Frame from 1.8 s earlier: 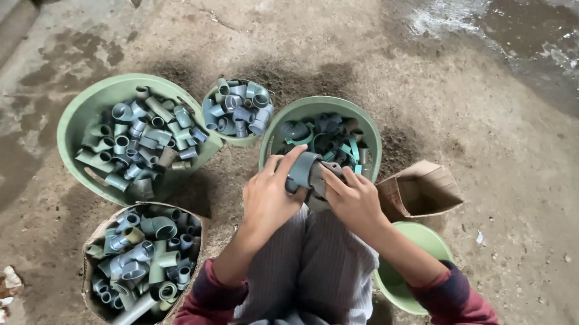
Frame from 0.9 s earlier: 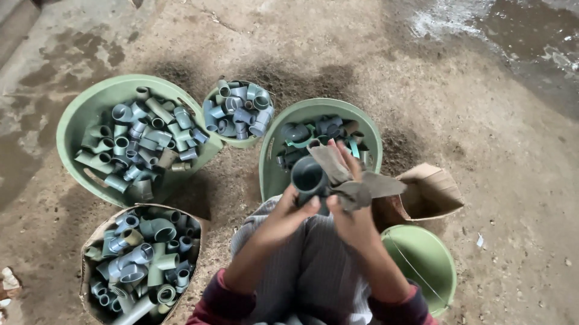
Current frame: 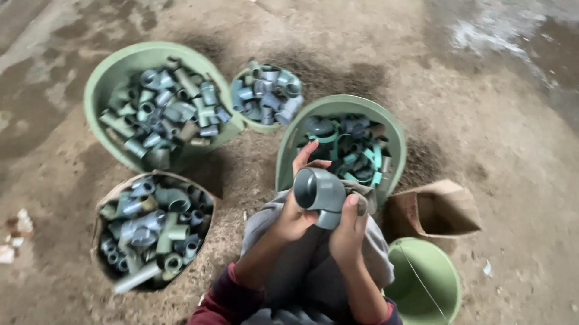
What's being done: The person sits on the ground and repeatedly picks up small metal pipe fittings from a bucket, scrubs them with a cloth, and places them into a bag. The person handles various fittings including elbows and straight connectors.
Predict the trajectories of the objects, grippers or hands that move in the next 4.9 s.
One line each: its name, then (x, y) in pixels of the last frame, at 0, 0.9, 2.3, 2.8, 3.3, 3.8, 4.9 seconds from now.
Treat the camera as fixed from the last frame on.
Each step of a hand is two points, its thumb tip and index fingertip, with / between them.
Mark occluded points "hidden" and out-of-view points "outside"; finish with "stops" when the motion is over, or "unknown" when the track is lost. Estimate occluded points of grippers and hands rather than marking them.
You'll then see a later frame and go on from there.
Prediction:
grey-brown cloth: (356, 197) (217, 213) (372, 131) (333, 163) (362, 172) (335, 189) (338, 187)
grey elbow pipe fitting: (321, 195) (191, 216) (196, 210) stops
grey elbow pipe fitting: hidden hidden (330, 118) (322, 136) (324, 165) (325, 162) (315, 171)
left hand: (314, 224)/(325, 164) (187, 224)/(185, 226) (324, 99)/(322, 96) (302, 143)/(302, 117) (296, 161)/(294, 132) (297, 179)/(313, 143) (299, 153)/(311, 150)
right hand: (352, 189)/(348, 183) (223, 212)/(226, 189) (378, 128)/(388, 112) (329, 168)/(334, 153) (364, 173)/(361, 164) (328, 194)/(330, 171) (330, 192)/(332, 183)

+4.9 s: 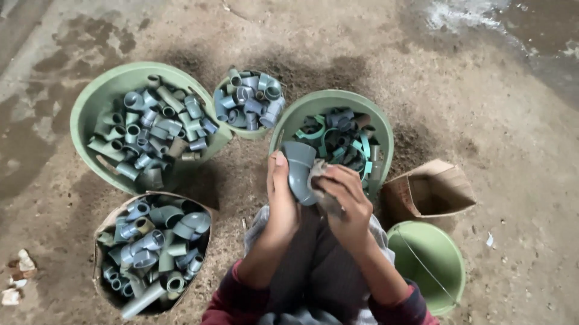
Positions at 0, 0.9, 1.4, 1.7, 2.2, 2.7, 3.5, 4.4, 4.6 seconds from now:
grey-brown cloth: (324, 185) (322, 190) (349, 167) (334, 187) (333, 169) (362, 148) (337, 201) (359, 199) (361, 210)
grey elbow pipe fitting: (300, 172) (307, 163) (322, 181) (317, 187) (318, 186) (331, 184) (323, 173) (322, 177) (321, 184)
left hand: (281, 156)/(294, 152) (307, 177)/(302, 153) (346, 221)/(319, 143) (338, 217)/(314, 152) (336, 215)/(319, 157) (329, 200)/(330, 166) (292, 156)/(313, 164) (297, 166)/(311, 148) (292, 177)/(309, 160)
right hand: (316, 192)/(317, 182) (320, 185)/(321, 180) (352, 162)/(356, 159) (334, 183)/(332, 176) (331, 174)/(334, 164) (360, 146)/(346, 162) (323, 187)/(331, 180) (331, 194)/(335, 189) (340, 193)/(342, 183)

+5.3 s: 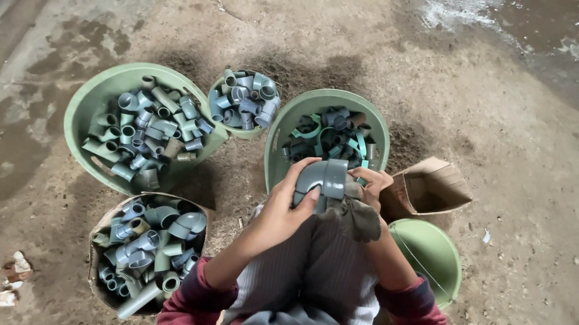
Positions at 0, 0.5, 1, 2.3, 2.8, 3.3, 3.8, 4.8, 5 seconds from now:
grey-brown cloth: (355, 213) (355, 201) (363, 180) (294, 201) (356, 174) (342, 217) (343, 205) (339, 206) (341, 223)
grey elbow pipe fitting: (321, 182) (332, 174) (324, 173) (308, 164) (303, 160) (320, 190) (316, 188) (296, 182) (294, 185)
left hand: (315, 193)/(317, 158) (327, 192)/(341, 173) (328, 194)/(321, 154) (269, 162)/(298, 143) (284, 155)/(311, 144) (299, 202)/(326, 159) (338, 204)/(310, 170) (276, 153)/(303, 157) (287, 154)/(312, 145)
right hand: (355, 192)/(356, 164) (363, 157)/(365, 181) (349, 173)/(352, 184) (302, 210)/(282, 198) (346, 199)/(358, 185) (315, 202)/(324, 209) (325, 192)/(333, 167) (314, 198)/(306, 184) (306, 209)/(291, 180)

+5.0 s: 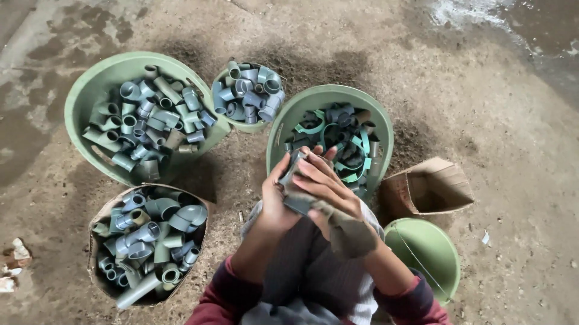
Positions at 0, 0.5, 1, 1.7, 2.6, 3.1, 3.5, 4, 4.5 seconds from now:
grey-brown cloth: (342, 226) (315, 204) (154, 203) (237, 148) (317, 175) (358, 131) (322, 170) (330, 196) (331, 192)
grey elbow pipe fitting: (294, 184) (269, 197) (139, 211) (152, 213) (149, 218) stops
blue-grey straight pipe connector: hidden hidden hidden hidden hidden (314, 124) (304, 169) (305, 164) (306, 161)
left hand: (288, 152)/(314, 144) (218, 184)/(251, 175) (138, 223)/(114, 208) (133, 227)/(136, 202) (302, 156)/(301, 154) (318, 140)/(313, 118) (307, 160)/(317, 153) (313, 176)/(311, 148) (309, 174)/(311, 146)
right hand: (308, 210)/(293, 180) (299, 198)/(309, 181) (147, 207)/(154, 196) (223, 120)/(222, 119) (306, 157)/(311, 161) (360, 121)/(366, 120) (325, 181)/(323, 148) (320, 181)/(324, 176) (329, 169)/(332, 175)

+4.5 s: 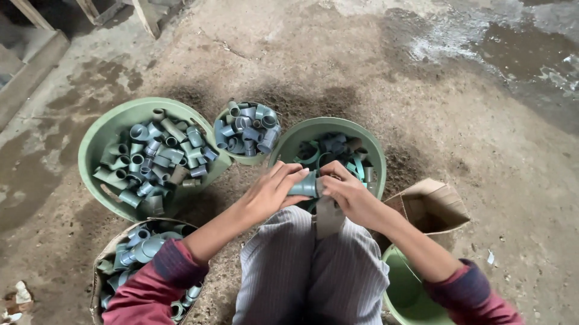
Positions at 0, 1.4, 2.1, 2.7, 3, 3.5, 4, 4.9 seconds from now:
grey-brown cloth: (327, 211) (338, 162) (319, 181) (308, 181) (319, 173) (308, 180) (318, 172) (324, 179)
blue-grey straight pipe connector: (303, 184) (296, 165) (310, 159) (291, 169) (304, 177) (298, 175) (306, 188) (303, 175)
left hand: (307, 196)/(307, 170) (278, 160)/(290, 159) (295, 166)/(306, 153) (285, 162)/(287, 155) (291, 172)/(300, 166) (278, 169)/(298, 164) (272, 171)/(296, 159) (301, 181)/(297, 151)
right hand: (325, 190)/(328, 196) (348, 166)/(347, 151) (313, 195)/(299, 188) (303, 198)/(304, 187) (315, 185)/(315, 174) (300, 199)/(299, 192) (320, 178)/(321, 178) (321, 188)/(320, 191)

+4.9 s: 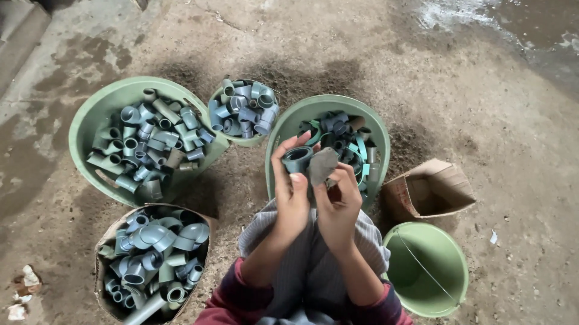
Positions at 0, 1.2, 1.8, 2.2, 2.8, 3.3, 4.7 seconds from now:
grey-brown cloth: (323, 167) (300, 185) (328, 165) (309, 173) (307, 151) (306, 187) (308, 197)
blue-grey straight pipe connector: (299, 164) (292, 165) (308, 183) (302, 174) (299, 176) (288, 175) (295, 167)
left hand: (297, 172)/(293, 138) (272, 144)/(292, 134) (272, 150)/(305, 138) (290, 167)/(294, 150) (262, 167)/(292, 125) (262, 161)/(293, 140) (295, 154)/(289, 143)
right hand: (320, 176)/(318, 180) (304, 190)/(304, 189) (329, 168)/(326, 175) (317, 175)/(316, 175) (314, 156)/(304, 154) (306, 170)/(300, 177) (301, 189)/(310, 198)

